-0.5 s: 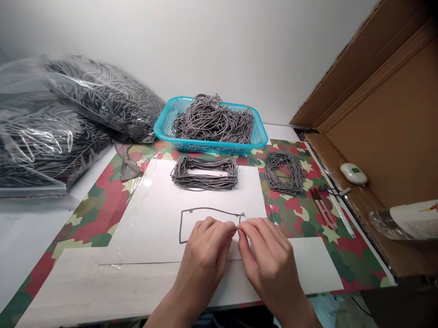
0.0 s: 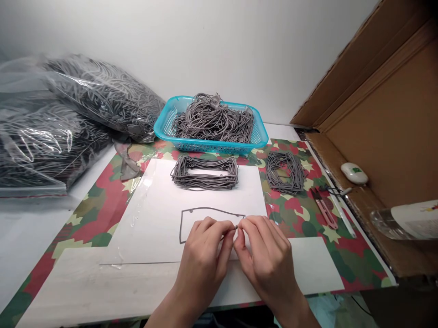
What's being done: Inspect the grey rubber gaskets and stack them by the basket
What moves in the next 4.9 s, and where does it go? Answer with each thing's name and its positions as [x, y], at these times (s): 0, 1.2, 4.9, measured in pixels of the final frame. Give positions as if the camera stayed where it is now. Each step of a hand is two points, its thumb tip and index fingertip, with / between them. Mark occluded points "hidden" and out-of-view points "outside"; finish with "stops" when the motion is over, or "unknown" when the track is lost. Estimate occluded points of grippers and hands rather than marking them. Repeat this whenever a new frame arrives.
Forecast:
left hand: [228, 231]/[234, 234] [216, 231]/[220, 231] unknown
right hand: [246, 229]/[237, 233] [257, 222]/[249, 222] unknown

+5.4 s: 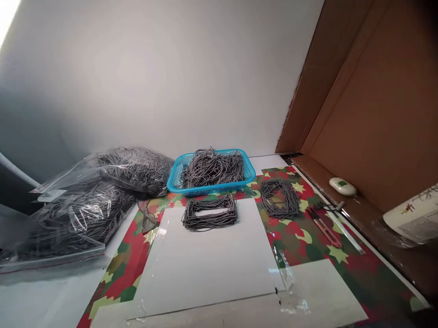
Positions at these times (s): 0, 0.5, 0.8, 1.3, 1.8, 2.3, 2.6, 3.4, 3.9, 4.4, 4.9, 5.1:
grey rubber gasket: hidden hidden hidden hidden [277, 197] [285, 164] [238, 234] [225, 249] stops

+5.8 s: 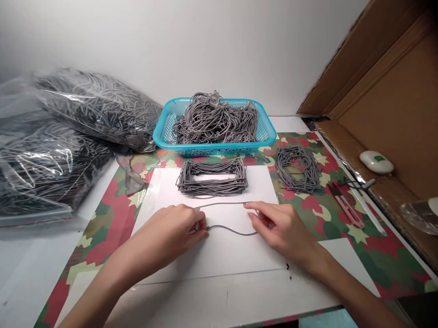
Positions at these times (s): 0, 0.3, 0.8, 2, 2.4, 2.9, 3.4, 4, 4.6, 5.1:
grey rubber gasket: [227, 217] [228, 212] [235, 214] [235, 216] [236, 216] [228, 234] [229, 234] [230, 231] [240, 193] [243, 225]
left hand: [201, 230]/[198, 241] [227, 220]/[224, 227] [231, 224]/[234, 231] [241, 220]/[241, 235] [241, 220]/[240, 235] [213, 199]/[194, 237] [193, 227]/[186, 230] [197, 227]/[189, 238] [199, 199]/[204, 200] [208, 203]/[209, 206]
right hand: [252, 213]/[243, 211] [239, 221]/[234, 224] [247, 209]/[252, 216] [247, 228]/[245, 238] [248, 231]/[245, 239] [252, 219]/[246, 224] [257, 205]/[251, 206] [259, 203]/[257, 209] [284, 191]/[280, 194] [282, 191]/[276, 195]

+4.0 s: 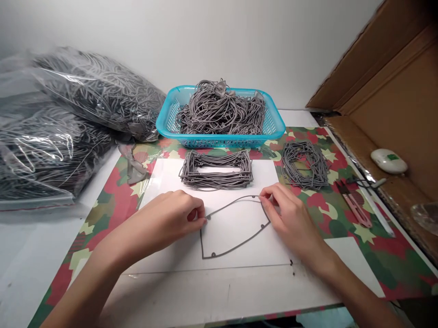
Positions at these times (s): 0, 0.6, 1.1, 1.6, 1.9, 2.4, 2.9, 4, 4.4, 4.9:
grey rubber gasket: [233, 225] [245, 186] [247, 219] [245, 219] [245, 221] [245, 222] [239, 195] hidden hidden hidden
left hand: [199, 219]/[192, 229] [204, 191]/[208, 192] [212, 196]/[212, 198] [210, 211]/[212, 209] [209, 209]/[209, 211] [209, 207]/[203, 214] [206, 172]/[208, 178] [205, 175]/[202, 175] [199, 169]/[203, 166] [197, 170]/[205, 165]
right hand: [264, 198]/[262, 203] [293, 186]/[289, 188] [290, 186]/[282, 190] [277, 198]/[273, 203] [282, 195]/[278, 200] [271, 205]/[270, 211] [269, 184]/[272, 189] [286, 167]/[277, 167] [295, 171]/[291, 176] [342, 140]/[330, 142]

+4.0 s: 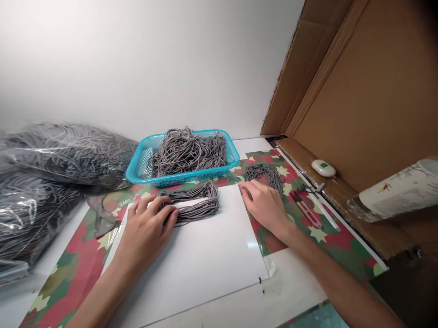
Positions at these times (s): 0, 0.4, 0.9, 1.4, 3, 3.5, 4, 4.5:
grey rubber gasket: hidden hidden [268, 180] [275, 170] [310, 94] [339, 79] [361, 86] [174, 321]
twisted grey rubber gasket: hidden hidden hidden hidden [273, 167] [263, 170] [207, 240] [161, 250]
left hand: [175, 213]/[174, 212] [168, 209]/[173, 204] [165, 210]/[173, 203] [166, 209]/[173, 202] [179, 209]/[186, 199] [265, 178]/[261, 185] [219, 204]/[195, 237] unknown
right hand: [246, 190]/[241, 191] [257, 191]/[256, 196] [275, 164]/[270, 166] [284, 154]/[281, 154] outside unknown

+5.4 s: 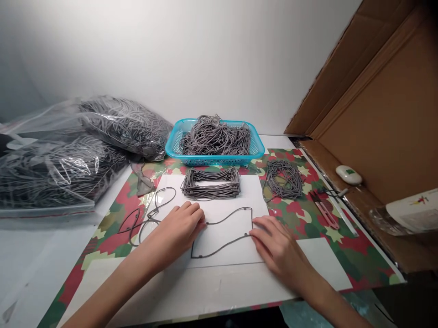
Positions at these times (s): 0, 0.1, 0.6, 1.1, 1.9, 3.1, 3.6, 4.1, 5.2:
grey rubber gasket: [222, 232] [223, 228] [227, 226] [226, 229] [221, 223] [220, 218] stops
left hand: [202, 220]/[199, 229] [199, 211]/[197, 221] [198, 208]/[198, 210] [207, 241]/[203, 250] [201, 209]/[203, 208] [197, 211]/[199, 213] [195, 232]/[194, 240] stops
right hand: [259, 237]/[250, 238] [257, 237]/[254, 244] [251, 221]/[245, 223] [254, 218]/[251, 222] [244, 229]/[237, 224] [256, 210]/[253, 211] [251, 220]/[238, 211] [248, 223]/[239, 214] [248, 222]/[239, 215]

